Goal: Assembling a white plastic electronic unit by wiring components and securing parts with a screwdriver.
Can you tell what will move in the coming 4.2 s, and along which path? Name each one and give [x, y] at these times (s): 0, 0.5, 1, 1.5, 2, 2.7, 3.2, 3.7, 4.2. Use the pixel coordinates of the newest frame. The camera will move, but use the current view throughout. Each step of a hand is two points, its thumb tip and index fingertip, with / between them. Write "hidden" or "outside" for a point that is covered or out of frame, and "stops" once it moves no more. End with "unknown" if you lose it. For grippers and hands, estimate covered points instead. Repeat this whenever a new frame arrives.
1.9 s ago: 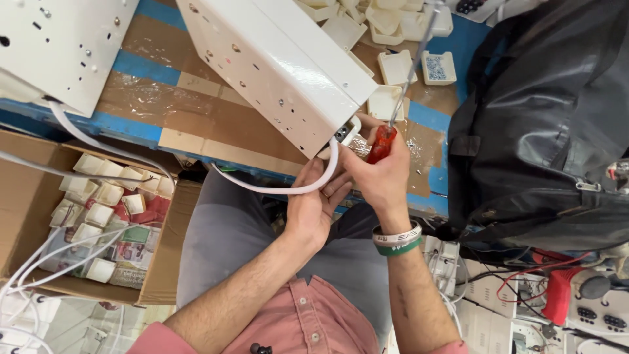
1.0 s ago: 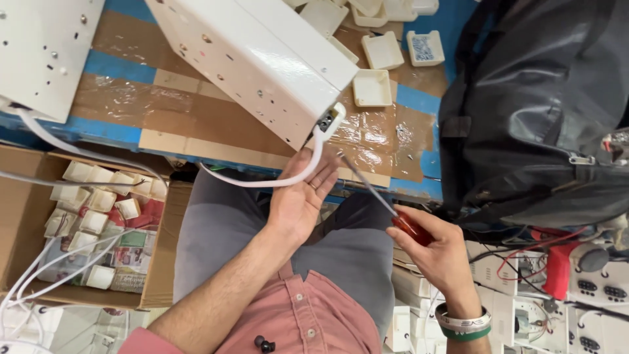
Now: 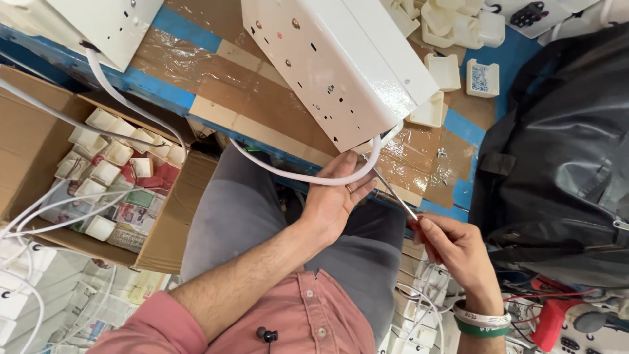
red-handled screwdriver: [411, 214] [414, 209] [413, 218] [412, 216] [409, 222] [410, 231] [428, 255] [452, 266] [445, 271]
white plastic terminal cover: [387, 137] [386, 138] [385, 139] [386, 138] [386, 140] [396, 147] [404, 145] [411, 153] [419, 160]
left hand: [348, 156]/[362, 151] [359, 163]/[367, 153] [366, 162]/[368, 154] [357, 153]/[372, 151] [371, 151]/[379, 150] [392, 165]/[388, 156] [398, 161]/[401, 152] [421, 186]/[412, 158] [443, 205]/[453, 172]
right hand: [425, 223]/[412, 233] [419, 222]/[436, 211] [436, 235]/[420, 244] [418, 233]/[435, 226] [416, 243]/[422, 233] [423, 245]/[419, 233] [440, 270]/[436, 258] [461, 280]/[454, 269] [457, 288]/[448, 277]

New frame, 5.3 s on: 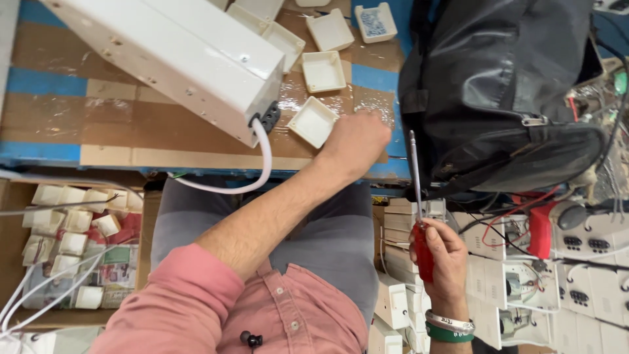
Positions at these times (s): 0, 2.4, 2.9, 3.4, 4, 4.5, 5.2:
red-handled screwdriver: [419, 214] hidden hidden hidden [402, 125] stops
white plastic terminal cover: [314, 122] [314, 122] [314, 122] [314, 122] [314, 122] [314, 122] [329, 192]
left hand: [377, 152]/[370, 140] [155, 282]/[155, 279] [91, 224]/[88, 219] [174, 217]/[177, 207] [239, 226]/[244, 217] [235, 223]/[241, 214] [316, 240]/[291, 183]

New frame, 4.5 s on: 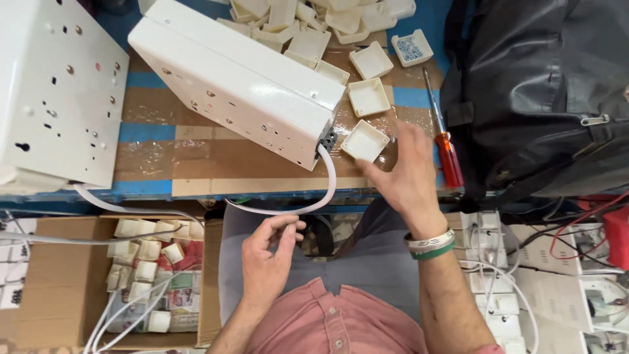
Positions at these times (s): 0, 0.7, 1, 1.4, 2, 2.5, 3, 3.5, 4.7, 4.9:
white plastic terminal cover: [365, 143] [371, 203] [368, 209] [371, 202] [319, 141] [328, 141] [371, 153] [366, 157] [364, 162] [372, 169]
left hand: [292, 228]/[296, 220] [368, 239]/[342, 189] [365, 230]/[356, 198] [371, 242]/[358, 199] [329, 234]/[328, 216] [325, 174]/[345, 124] [383, 204]/[373, 159] [378, 163]/[373, 143] [376, 165]/[378, 137] [382, 176]/[387, 162]
right hand: [363, 157]/[388, 120] [403, 210]/[376, 203] [414, 201]/[372, 209] [398, 203]/[389, 179] [314, 168]/[345, 117] [327, 163]/[361, 118] [370, 167]/[401, 131] [414, 153]/[417, 132] [400, 157]/[399, 158] [397, 173]/[393, 175]

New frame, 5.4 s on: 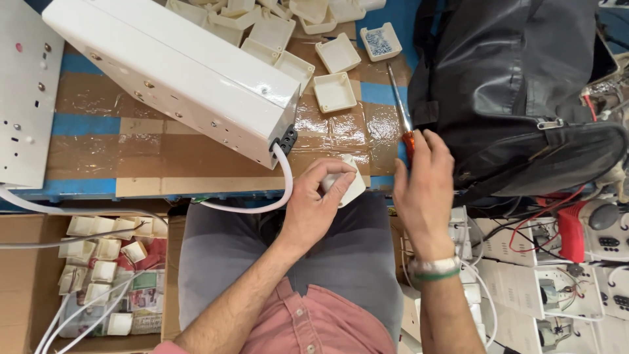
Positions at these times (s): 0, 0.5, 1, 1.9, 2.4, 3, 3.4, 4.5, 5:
red-handled screwdriver: [407, 130] [410, 210] [401, 228] [400, 229] [401, 230] [402, 231] [396, 231] [380, 163] [356, 138]
white plastic terminal cover: [346, 184] [351, 171] [353, 173] [353, 172] [353, 174] [353, 174] [355, 175] [359, 180] [336, 154]
left hand: [350, 179]/[348, 173] [336, 158]/[344, 156] [337, 158]/[345, 154] [338, 159]/[345, 156] [338, 160]/[345, 157] [340, 161]/[345, 158] [337, 159]/[345, 158] [358, 207]/[358, 155] [311, 181]/[337, 119]
right hand: [396, 161]/[413, 136] [417, 231]/[420, 207] [408, 254]/[415, 228] [408, 256]/[415, 228] [408, 256]/[414, 229] [408, 256]/[415, 229] [405, 253]/[408, 229] [345, 201]/[362, 162] [317, 181]/[341, 138]

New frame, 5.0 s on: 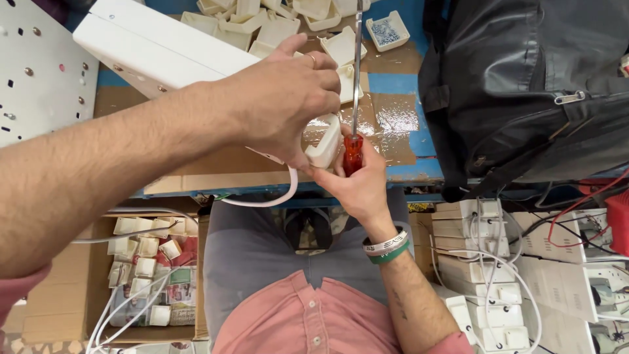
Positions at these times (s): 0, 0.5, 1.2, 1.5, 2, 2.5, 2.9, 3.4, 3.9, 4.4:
red-handled screwdriver: [354, 128] [402, 172] [437, 185] [434, 181] [423, 174] [410, 156] [405, 150] [402, 152] [398, 155] [382, 158]
white plastic terminal cover: [326, 142] [329, 145] [328, 144] [330, 145] [327, 147] [312, 142] [305, 144] [303, 148] [307, 139] [290, 132]
left hand: [301, 168]/[323, 107] [303, 159]/[323, 112] [307, 156]/[333, 109] [309, 157]/[338, 110] [309, 160]/[328, 118] [294, 152]/[304, 114] [289, 157]/[297, 115] [289, 161]/[295, 117] [303, 142]/[314, 102] [243, 175]/[252, 170]
right hand: [311, 169]/[335, 127] [396, 192]/[405, 177] [446, 208]/[455, 179] [445, 203]/[453, 174] [433, 189]/[439, 164] [421, 170]/[426, 149] [415, 165]/[418, 144] [414, 167]/[415, 146] [409, 174]/[423, 154] [399, 167]/[399, 159]

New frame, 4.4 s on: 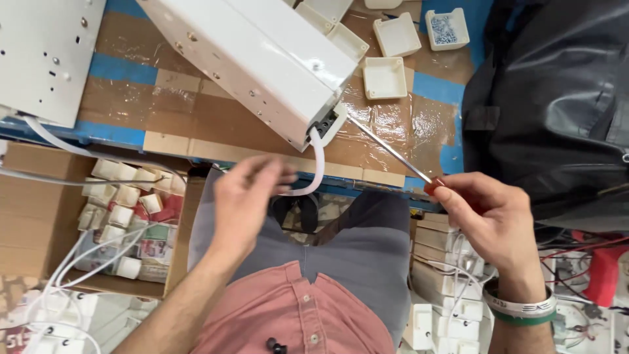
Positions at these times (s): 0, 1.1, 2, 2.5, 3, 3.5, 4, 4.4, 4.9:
red-handled screwdriver: [423, 177] [405, 164] [409, 168] [409, 165] [408, 168] [412, 179] [416, 118] [431, 131] [354, 207]
white plastic terminal cover: [333, 126] [314, 123] [317, 122] [319, 123] [322, 123] stops
left hand: [272, 161]/[280, 157] [290, 151]/[304, 142] [290, 151]/[305, 142] [290, 152]/[304, 143] [291, 153]/[306, 144] [292, 156]/[310, 147] [298, 176]/[314, 160] [316, 200]/[330, 194] [315, 201]/[328, 201]
right hand: [440, 192]/[441, 183] [414, 179]/[418, 167] [414, 187]/[421, 179] [417, 181]/[422, 173] [421, 171]/[418, 174] [424, 192]/[416, 189] [408, 134]/[418, 126] [405, 145]/[415, 143] [323, 216]/[329, 207]

